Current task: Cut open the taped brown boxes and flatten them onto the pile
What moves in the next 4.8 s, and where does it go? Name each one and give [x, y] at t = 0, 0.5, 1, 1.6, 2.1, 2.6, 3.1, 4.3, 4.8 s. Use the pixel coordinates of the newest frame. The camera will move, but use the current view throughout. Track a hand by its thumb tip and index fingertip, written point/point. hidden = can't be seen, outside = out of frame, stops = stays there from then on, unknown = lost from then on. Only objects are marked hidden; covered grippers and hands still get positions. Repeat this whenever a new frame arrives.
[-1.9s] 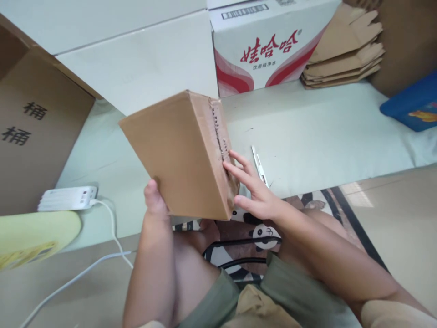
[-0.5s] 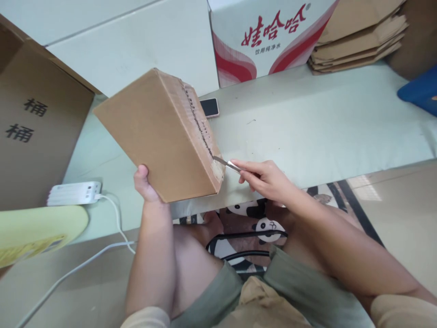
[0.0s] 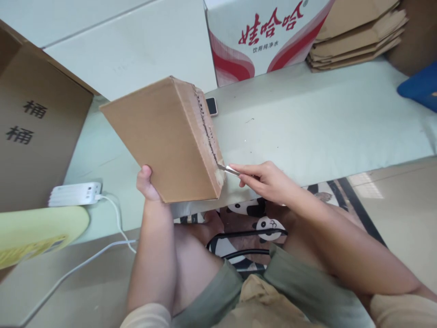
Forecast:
small taped brown cardboard box: [166, 141] [170, 140] [171, 140] [170, 140] [170, 141] [173, 143] stops
white utility knife: [238, 173] [243, 172] [246, 173] [246, 173] [243, 176] [238, 180] [238, 183] [248, 179] [243, 182]
left hand: [147, 165]/[158, 157] [148, 163]/[159, 151] [149, 162]/[161, 154] [148, 162]/[159, 152] [148, 162]/[157, 145] [151, 163]/[160, 146] [153, 163]/[164, 147] [152, 163]/[161, 145] [153, 163]/[161, 144]
right hand: [241, 176]/[226, 166] [248, 176]/[231, 167] [251, 177]/[234, 169] [253, 178]/[234, 170] [250, 180]/[231, 173] [245, 184]/[227, 176] [242, 186]/[224, 180] [257, 184]/[237, 177] [250, 186]/[232, 180]

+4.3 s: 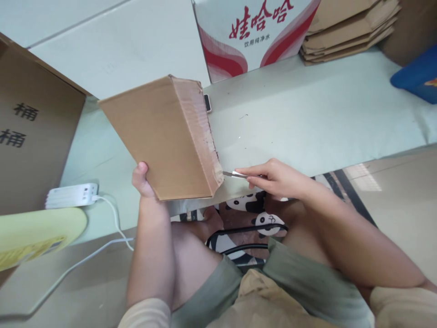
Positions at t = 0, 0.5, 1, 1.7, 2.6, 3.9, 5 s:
small taped brown cardboard box: [165, 138] [167, 141] [166, 140] [146, 126] [205, 130] [198, 137] [206, 129]
white utility knife: [242, 175] [237, 178] [237, 183] [230, 173] [266, 158] stops
left hand: [143, 161]/[153, 143] [145, 161]/[153, 143] [143, 161]/[153, 143] [124, 157]/[140, 142] [172, 155]/[173, 148] [171, 158]/[169, 157] [166, 165]/[166, 161]
right hand: [251, 179]/[231, 173] [244, 182]/[226, 177] [240, 186]/[221, 180] [237, 179]/[224, 170] [238, 166]/[229, 149] [235, 171]/[231, 139] [245, 151]/[274, 113]

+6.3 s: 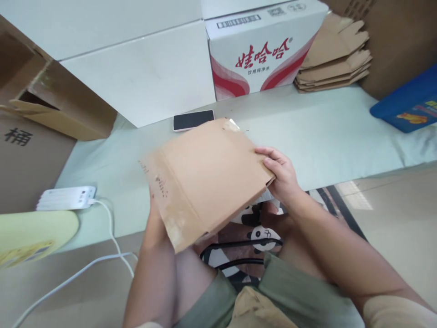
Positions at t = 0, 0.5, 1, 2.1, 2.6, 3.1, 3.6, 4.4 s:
small taped brown cardboard box: [207, 180] [192, 158] [192, 155] [370, 8] [338, 41] stops
small brown cardboard box with shiny tape: [63, 102] [63, 102] [63, 102] [63, 102] [63, 102] [63, 102] [71, 105] [221, 177]
right hand: [259, 159]/[253, 153] [272, 146]/[265, 150] [247, 169]/[249, 177] [350, 33]/[368, 47] [243, 111]/[244, 106] [84, 125]/[78, 125] [72, 133]/[66, 132] [269, 216]/[265, 211]

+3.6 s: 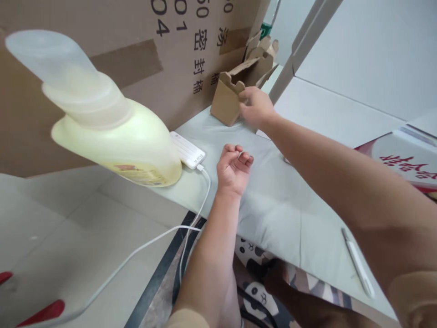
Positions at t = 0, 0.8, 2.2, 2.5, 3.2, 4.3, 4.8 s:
small brown cardboard box with shiny tape: [242, 87] [337, 236] outside outside outside [383, 320] [319, 228]
left hand: [240, 154]/[230, 153] [298, 177]/[291, 184] outside unknown
right hand: [241, 108]/[235, 104] outside unknown

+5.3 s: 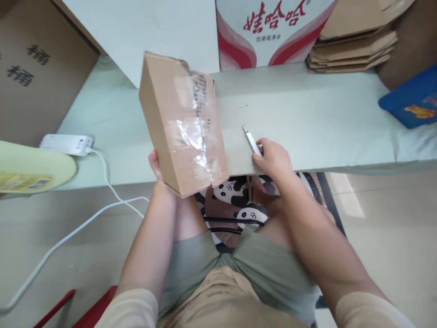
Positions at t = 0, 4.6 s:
white utility knife: [253, 145] [231, 162]
small brown cardboard box with shiny tape: [183, 126] [173, 115]
left hand: [152, 144]/[186, 138] [160, 140]/[182, 132]
right hand: [256, 154]/[254, 148] [249, 169]/[230, 163]

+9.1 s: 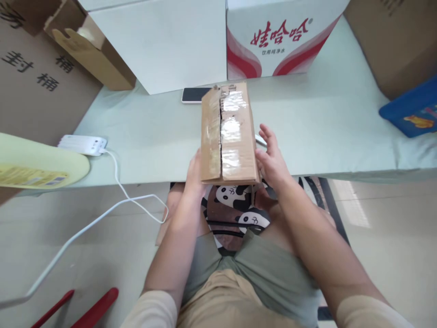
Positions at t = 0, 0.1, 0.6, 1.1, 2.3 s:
small brown cardboard box with shiny tape: [229, 134] [231, 133] [217, 132] [228, 134] [217, 141]
left hand: [201, 144]/[213, 147] [201, 162]/[211, 140] [185, 156]/[200, 156] unknown
right hand: [253, 150]/[257, 125] [254, 146]/[262, 125] [261, 142]/[252, 133] [240, 165]/[262, 120] [256, 148]/[257, 138]

